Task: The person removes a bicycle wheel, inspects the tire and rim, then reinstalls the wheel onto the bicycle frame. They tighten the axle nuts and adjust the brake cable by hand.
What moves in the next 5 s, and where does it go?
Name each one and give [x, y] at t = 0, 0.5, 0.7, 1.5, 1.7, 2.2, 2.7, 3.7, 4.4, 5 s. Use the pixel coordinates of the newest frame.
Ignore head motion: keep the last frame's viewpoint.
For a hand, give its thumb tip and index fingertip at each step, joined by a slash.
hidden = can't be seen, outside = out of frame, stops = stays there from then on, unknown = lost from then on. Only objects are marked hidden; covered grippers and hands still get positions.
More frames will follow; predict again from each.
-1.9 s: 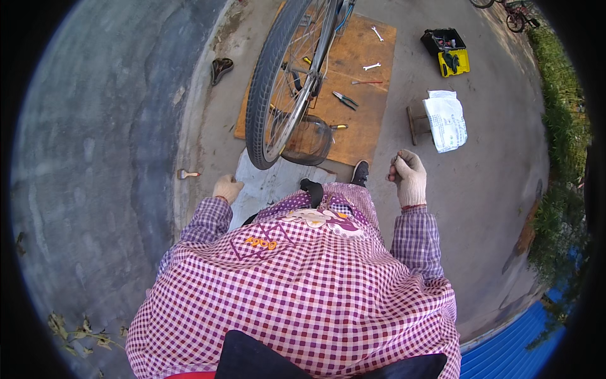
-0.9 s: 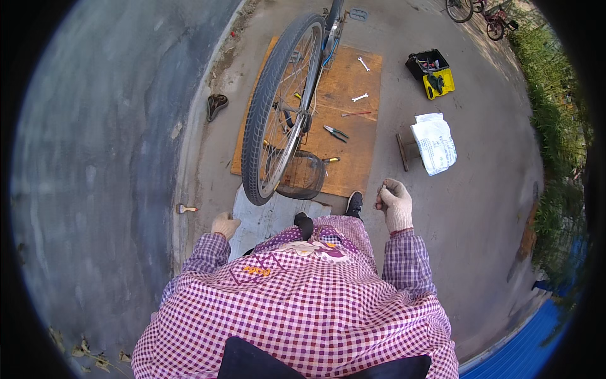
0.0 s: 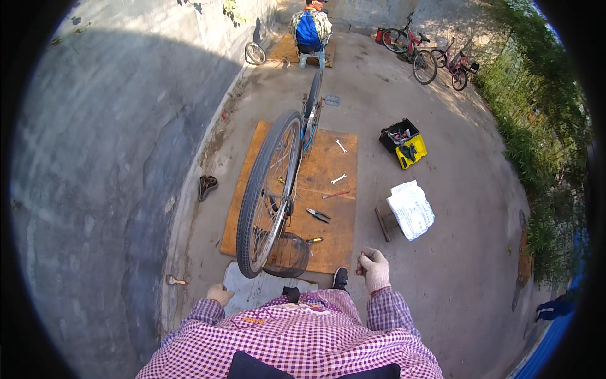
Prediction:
small metal axle nut: [361, 252] [356, 270] [356, 246] [349, 246] [347, 249] [326, 219] [327, 212] [329, 212] [361, 212] [380, 212]
left hand: [232, 294]/[224, 292] [232, 309]/[224, 309] [237, 291]/[230, 291] [230, 227]/[222, 230] [238, 208]/[237, 207] [273, 187]/[279, 190] [285, 187]/[283, 193] [294, 193]/[293, 204] [329, 194]/[324, 198] [345, 200]/[342, 204]
right hand: [361, 257]/[362, 253] [357, 270]/[358, 266] [357, 255]/[356, 252] [349, 249]/[349, 246] [347, 249]/[347, 246] [326, 222]/[326, 219] [327, 216]/[327, 211] [330, 213]/[329, 211] [364, 210]/[361, 215] [384, 214]/[375, 221]

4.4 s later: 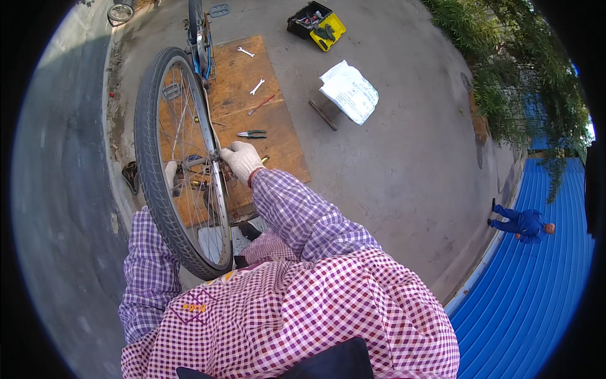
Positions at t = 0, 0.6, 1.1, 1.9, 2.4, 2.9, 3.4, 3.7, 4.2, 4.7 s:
small metal axle nut: [221, 153] [241, 140] [217, 152] [213, 148] [202, 169] [197, 164] [199, 176] [204, 169] stops
left hand: [173, 159]/[177, 164] [190, 154]/[196, 158] [162, 156]/[173, 166] [163, 161]/[164, 167] [154, 173]/[157, 175] [147, 173]/[157, 180] [153, 188]/[163, 190] [156, 176]/[164, 182] [164, 183]/[165, 186] [163, 188]/[165, 188]
right hand: [221, 150]/[224, 156] [245, 139]/[246, 152] [218, 149]/[221, 153] [217, 144]/[228, 154] [208, 159]/[213, 164] [197, 161]/[202, 169] [200, 171]/[204, 183] [207, 165]/[206, 172] [202, 170]/[202, 175] [204, 170]/[204, 176]

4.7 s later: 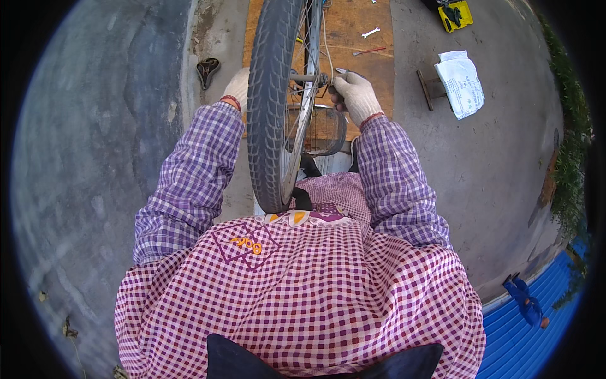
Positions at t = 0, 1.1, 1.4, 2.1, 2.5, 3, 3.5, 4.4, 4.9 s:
small metal axle nut: [331, 80] [386, 80] [398, 71] [395, 73] [387, 68] [364, 87] [382, 79] [387, 79] [396, 75]
left hand: [265, 80]/[266, 82] [308, 55]/[301, 69] [312, 45]/[304, 58] [316, 45]/[307, 62] [304, 44]/[296, 60] [260, 62]/[273, 77] [274, 72]/[280, 76] [295, 55]/[291, 70] [315, 45]/[314, 62]
right hand: [335, 79]/[330, 87] [392, 82]/[385, 86] [407, 73]/[399, 79] [404, 75]/[395, 79] [397, 70]/[389, 77] [371, 82]/[363, 90] [389, 76]/[381, 89] [399, 72]/[384, 95] [404, 74]/[395, 79]

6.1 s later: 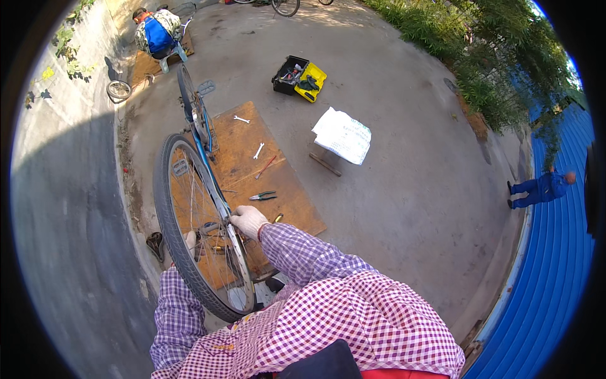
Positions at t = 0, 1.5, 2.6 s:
right hand: [232, 215]/[235, 216] [218, 219]/[220, 227] [219, 219]/[221, 226]

